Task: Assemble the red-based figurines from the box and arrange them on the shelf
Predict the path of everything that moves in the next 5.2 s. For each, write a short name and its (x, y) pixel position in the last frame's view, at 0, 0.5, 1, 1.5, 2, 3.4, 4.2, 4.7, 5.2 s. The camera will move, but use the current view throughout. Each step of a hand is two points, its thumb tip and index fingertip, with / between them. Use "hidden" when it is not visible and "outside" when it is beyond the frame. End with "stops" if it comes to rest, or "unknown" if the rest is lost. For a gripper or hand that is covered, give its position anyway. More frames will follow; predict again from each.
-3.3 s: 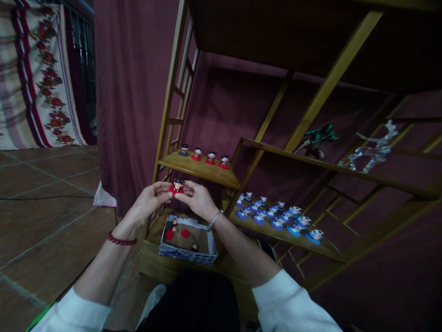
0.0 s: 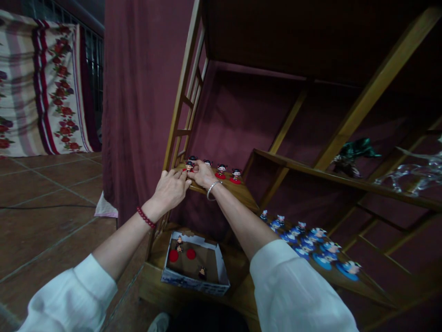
left hand: (192, 181)/(189, 174) (192, 179)/(188, 179) (192, 178)/(188, 180) (192, 178)/(188, 180) (194, 178)/(189, 179) (192, 181)/(192, 180) (191, 204)/(195, 200) (185, 237)/(188, 237) (179, 265)/(181, 266)
right hand: (186, 175)/(188, 164) (187, 175)/(189, 166) (187, 174)/(188, 165) (188, 174)/(188, 166) (189, 174)/(190, 167) (194, 176)/(195, 169) (196, 203)/(189, 196) (189, 237)/(185, 231) (189, 265)/(183, 262)

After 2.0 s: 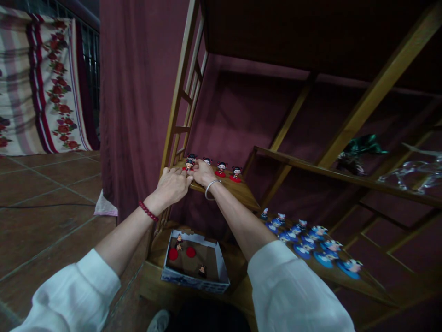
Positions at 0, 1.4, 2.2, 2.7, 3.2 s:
left hand: (193, 177)/(188, 178) (191, 180)/(192, 178) (190, 203)/(194, 199) (184, 236)/(187, 236) (179, 264)/(181, 265)
right hand: (188, 172)/(189, 166) (193, 175)/(194, 167) (195, 202)/(188, 195) (189, 236)/(184, 230) (189, 263)/(183, 261)

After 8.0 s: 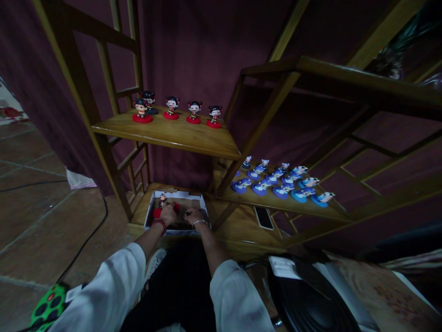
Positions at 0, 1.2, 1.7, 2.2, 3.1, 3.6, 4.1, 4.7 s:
small black-haired figurine: hidden (189, 213) (188, 212) (191, 209) (188, 204) (185, 201) stops
right hand: (184, 218)/(184, 215) (186, 216)/(185, 213) (187, 214)/(185, 210) (186, 211)/(184, 208) (185, 205)/(185, 201) (184, 204)/(183, 200) stops

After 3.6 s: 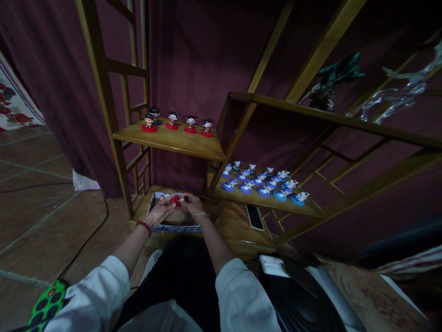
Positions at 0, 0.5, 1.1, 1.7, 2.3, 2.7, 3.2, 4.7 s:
round red base: (175, 199) (175, 199) (174, 199) (174, 201) (174, 204) (174, 206) (173, 209) (173, 200)
left hand: (176, 205)/(178, 196) (175, 204)/(176, 195) (174, 204)/(176, 196) (174, 204)/(175, 198) (174, 206)/(176, 200) (173, 207)/(175, 202) (172, 208)/(173, 205) (172, 202)/(174, 197)
right hand: (181, 202)/(181, 198) (181, 200)/(180, 197) (180, 202)/(178, 198) (178, 202)/(174, 199) (178, 202)/(173, 201) (176, 204)/(171, 204) (175, 206)/(171, 207) (174, 205)/(176, 202)

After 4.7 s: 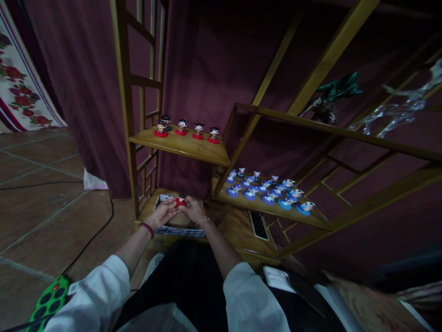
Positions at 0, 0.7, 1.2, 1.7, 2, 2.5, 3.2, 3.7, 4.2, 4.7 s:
small black-haired figurine: (183, 202) (183, 201) (181, 199) (177, 191) (177, 190) (176, 186) (174, 175) (176, 163) (180, 147) (182, 137)
round red base: (178, 202) (178, 201) (176, 198) (176, 195) (175, 194) (174, 190) (173, 181) (174, 169) (179, 154) (181, 144)
left hand: (178, 204)/(180, 199) (178, 202)/(178, 198) (177, 202)/(177, 196) (175, 197)/(175, 190) (174, 196)/(174, 189) (173, 193)/(172, 186) (172, 185)/(171, 175) (172, 172)/(170, 164) (174, 158)/(171, 152) (176, 148)/(175, 143)
right hand: (180, 207)/(181, 204) (178, 206)/(183, 204) (175, 205)/(181, 203) (173, 200)/(177, 197) (171, 199)/(176, 194) (172, 196)/(175, 191) (170, 187)/(175, 181) (171, 176)/(175, 169) (174, 161)/(180, 157) (176, 150)/(183, 147)

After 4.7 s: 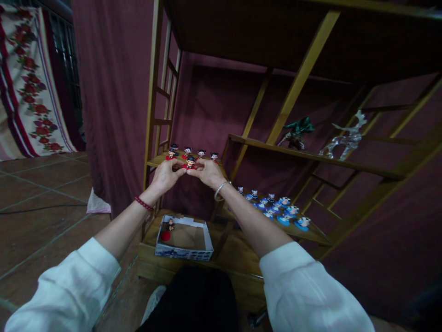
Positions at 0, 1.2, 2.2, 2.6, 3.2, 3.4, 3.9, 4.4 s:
left hand: (186, 170)/(185, 166) (186, 166)/(187, 164) (188, 163)/(186, 166) (189, 163)/(186, 166) (188, 163)/(185, 165) (186, 164)/(186, 164) (184, 173)/(188, 170) (180, 187)/(189, 179)
right hand: (186, 171)/(191, 170) (188, 165)/(190, 162) (187, 163)/(189, 162) (187, 163)/(190, 162) (188, 164)/(190, 163) (189, 165)/(191, 163) (195, 163)/(194, 163) (192, 179)/(186, 178)

